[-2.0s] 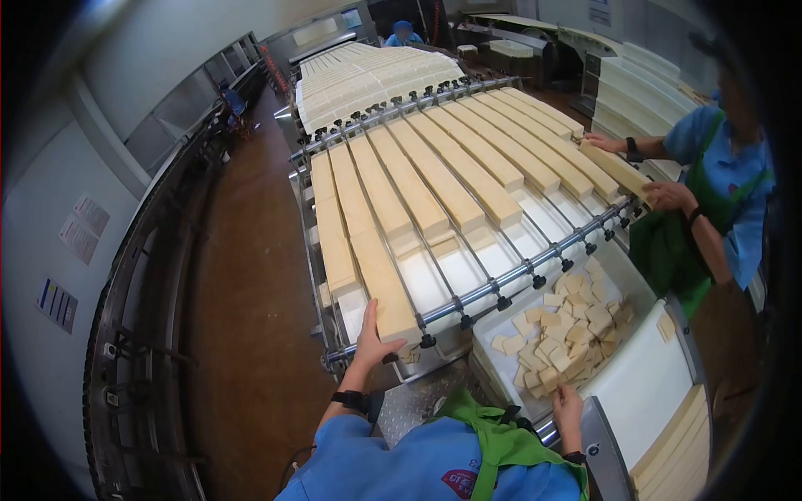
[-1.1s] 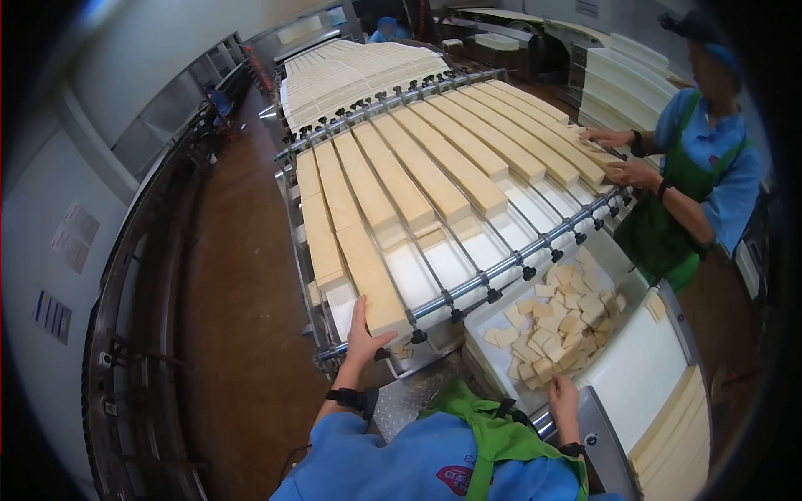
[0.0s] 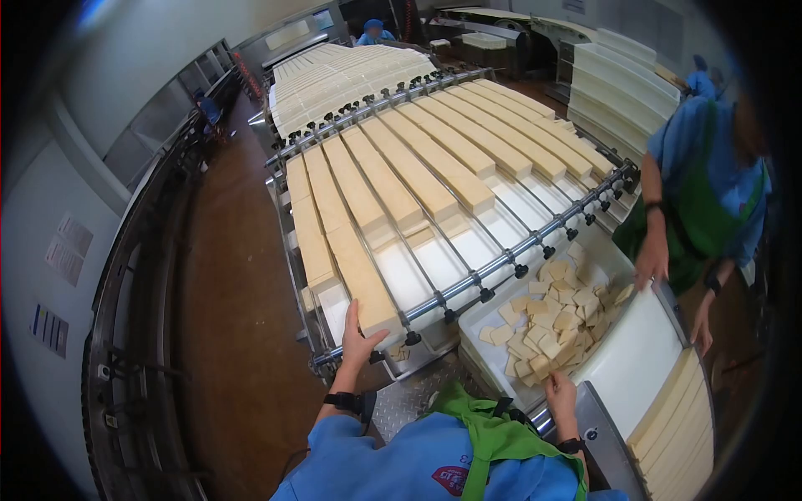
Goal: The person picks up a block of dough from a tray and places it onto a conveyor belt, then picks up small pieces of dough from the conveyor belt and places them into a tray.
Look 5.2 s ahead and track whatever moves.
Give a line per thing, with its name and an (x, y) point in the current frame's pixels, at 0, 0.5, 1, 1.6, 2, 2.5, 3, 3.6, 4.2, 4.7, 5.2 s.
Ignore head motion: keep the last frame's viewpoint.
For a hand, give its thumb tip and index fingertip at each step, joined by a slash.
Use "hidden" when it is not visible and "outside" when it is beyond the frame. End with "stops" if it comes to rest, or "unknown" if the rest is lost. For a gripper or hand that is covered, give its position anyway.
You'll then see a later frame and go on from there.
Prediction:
long block of sliced dough: hidden hidden hidden (668, 401) (668, 401) (668, 401) (668, 401) (668, 401) (671, 392) (656, 370) (556, 300)
right hand: (550, 382)/(551, 375) (550, 381)/(551, 375) (551, 381)/(551, 374) (551, 379)/(552, 373) (552, 378)/(553, 373) (550, 379)/(552, 374) (551, 378)/(552, 371) (635, 437)/(648, 444) (635, 425)/(645, 437) (631, 421)/(650, 416) (576, 359)/(597, 331)

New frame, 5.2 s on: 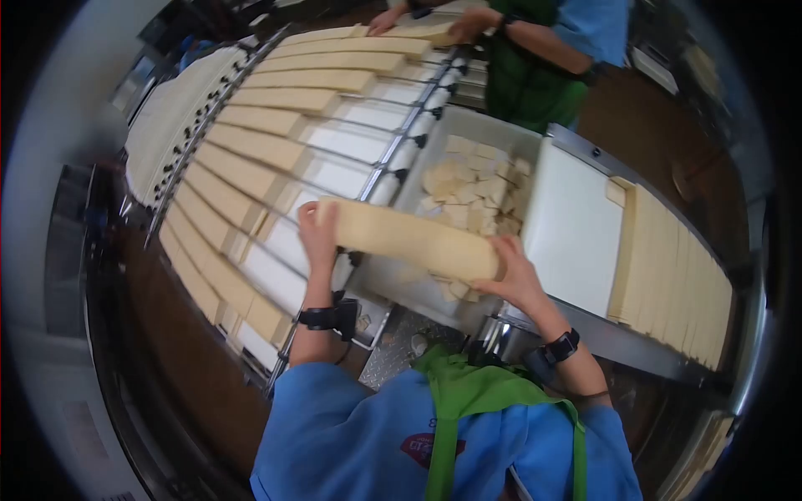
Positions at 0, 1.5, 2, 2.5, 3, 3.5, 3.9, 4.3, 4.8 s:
long block of sliced dough: (411, 238) (253, 270) (244, 260) stops
long block of sliced dough: (633, 254) (633, 254) (633, 254) (633, 254) (633, 254) (610, 240) (558, 230) (376, 230) (285, 250)
left hand: (332, 205)/(320, 206) (303, 305)/(299, 296) (304, 302)/(293, 294) (304, 298)/(299, 291) (558, 237)/(566, 216) (618, 194)/(619, 178) (530, 176)/(522, 167) (302, 184)/(303, 186) (255, 217)/(248, 215)
right hand: (480, 282)/(491, 240) (451, 279)/(455, 258) (491, 307)/(488, 291) (598, 308)/(615, 305) (598, 301)/(612, 302) (594, 304)/(611, 298) (580, 293)/(605, 269) (443, 275)/(462, 225) (322, 276)/(322, 239)

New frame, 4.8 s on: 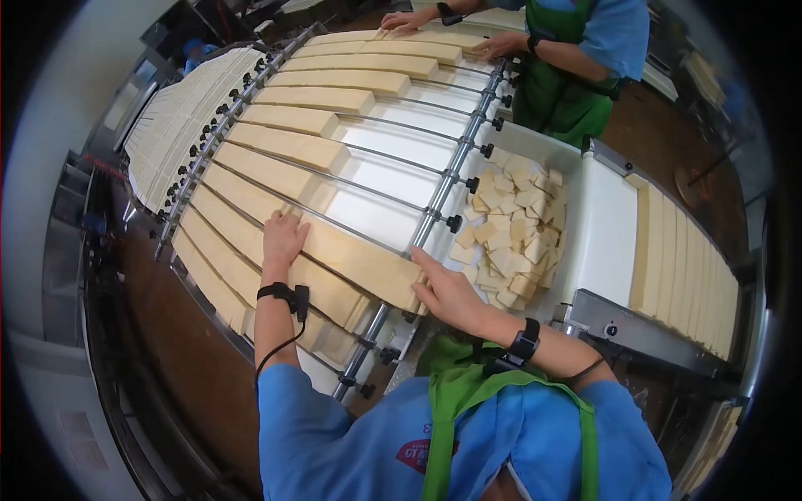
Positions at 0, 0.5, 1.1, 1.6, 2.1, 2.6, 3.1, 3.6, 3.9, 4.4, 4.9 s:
long block of sliced dough: (357, 261) (341, 243) (345, 236) (350, 243) stops
long block of sliced dough: (649, 252) (649, 252) (649, 252) (649, 252) (649, 252) (620, 239) (567, 222) (394, 223) (373, 214) (361, 203) (364, 211)
left hand: (305, 224)/(295, 221) (394, 282)/(400, 267) (406, 268)/(391, 266) (401, 265)/(391, 247) (613, 216)/(617, 198) (629, 191)/(625, 175) (539, 172)/(526, 165) (330, 184)/(326, 190) (323, 181)/(315, 179) (412, 237)/(423, 217) (536, 257)/(539, 223)
right hand: (418, 288)/(417, 247) (443, 270)/(435, 236) (631, 300)/(645, 299) (629, 295)/(642, 298) (627, 295)/(641, 295) (627, 295)/(643, 287) (601, 278)/(624, 246) (470, 235)/(480, 200) (440, 227)/(443, 195) (515, 237)/(528, 215) (646, 305)/(659, 308)

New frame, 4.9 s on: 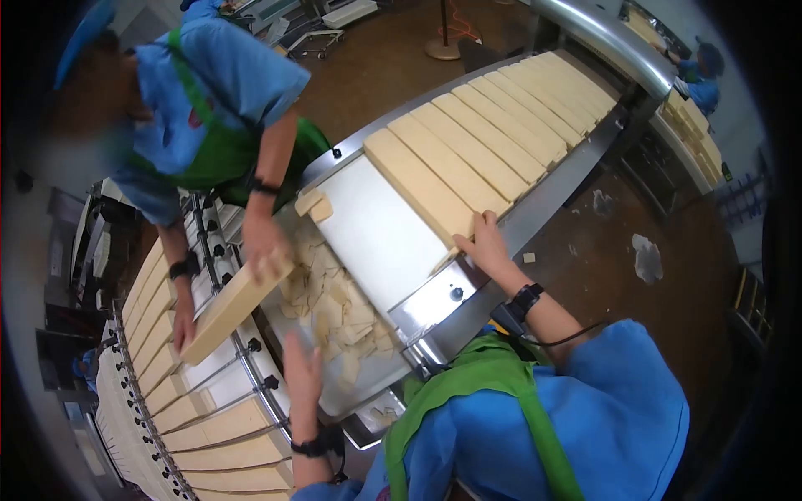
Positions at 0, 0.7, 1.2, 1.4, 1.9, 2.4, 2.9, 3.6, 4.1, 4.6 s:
long block of sliced dough: (421, 188) (417, 192) (349, 268) (292, 335) (240, 373) (212, 385) (210, 393) stops
long block of sliced dough: hidden hidden hidden hidden hidden (435, 175) (435, 175) (437, 167) (361, 247) outside
left hand: (317, 353)/(293, 333) (377, 156)/(366, 148) (291, 287)/(282, 296) (222, 374)/(224, 373) (205, 394)/(201, 398) (249, 395)/(237, 386) (367, 276)/(358, 257) (398, 147)/(386, 137) (322, 265)/(306, 266) outside
right hand: (458, 239)/(476, 219) (448, 239)/(464, 214) (406, 260)/(390, 221) (334, 328)/(312, 283) (234, 369)/(217, 352) (261, 352)/(254, 333) (473, 230)/(495, 205) (466, 226)/(483, 206) (428, 243)/(420, 205) (321, 481)/(310, 471)

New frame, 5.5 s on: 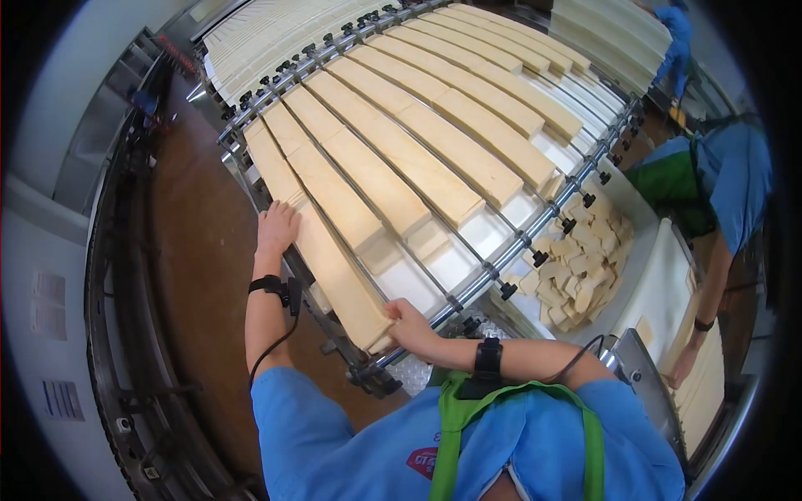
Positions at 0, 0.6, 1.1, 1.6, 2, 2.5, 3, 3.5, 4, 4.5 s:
long block of sliced dough: (338, 276) (347, 274) (331, 218) stops
long block of sliced dough: hidden (696, 343) (696, 343) (698, 339) (693, 335) (667, 294) (462, 288) (435, 278) (415, 263) (420, 267)
small dough piece: (382, 341) (471, 306) hidden hidden hidden hidden hidden hidden hidden hidden
small dough piece: hidden hidden hidden hidden hidden hidden hidden hidden (449, 326) (487, 306)
left hand: (299, 216)/(291, 214) (340, 203)/(332, 186) (621, 269)/(633, 254) (700, 309)/(705, 299) (696, 299)/(697, 287) (646, 260)/(638, 245) (374, 209)/(378, 212) (377, 229)/(374, 212) (418, 334)/(392, 301) (426, 317)/(395, 281)
right hand: (389, 328)/(385, 306) (488, 303)/(476, 276) (669, 366)/(676, 367) (670, 371)/(678, 374) (669, 366)/(681, 367) (663, 337)/(684, 318) (512, 331)/(506, 315) (469, 330)/(465, 318) (451, 318)/(444, 291) (494, 296)/(479, 274)

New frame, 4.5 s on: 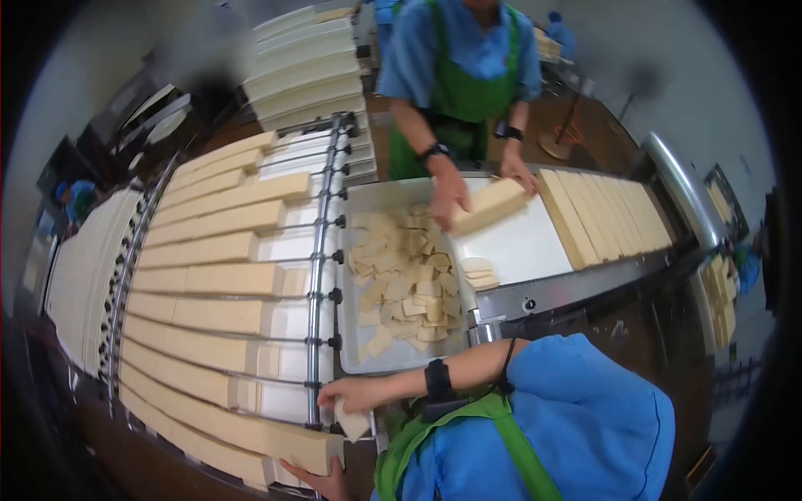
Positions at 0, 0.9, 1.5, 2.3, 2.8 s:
left hand: (326, 460)/(281, 456) (334, 446)/(288, 451) stops
right hand: (347, 410)/(322, 406) (467, 322)/(456, 315) stops

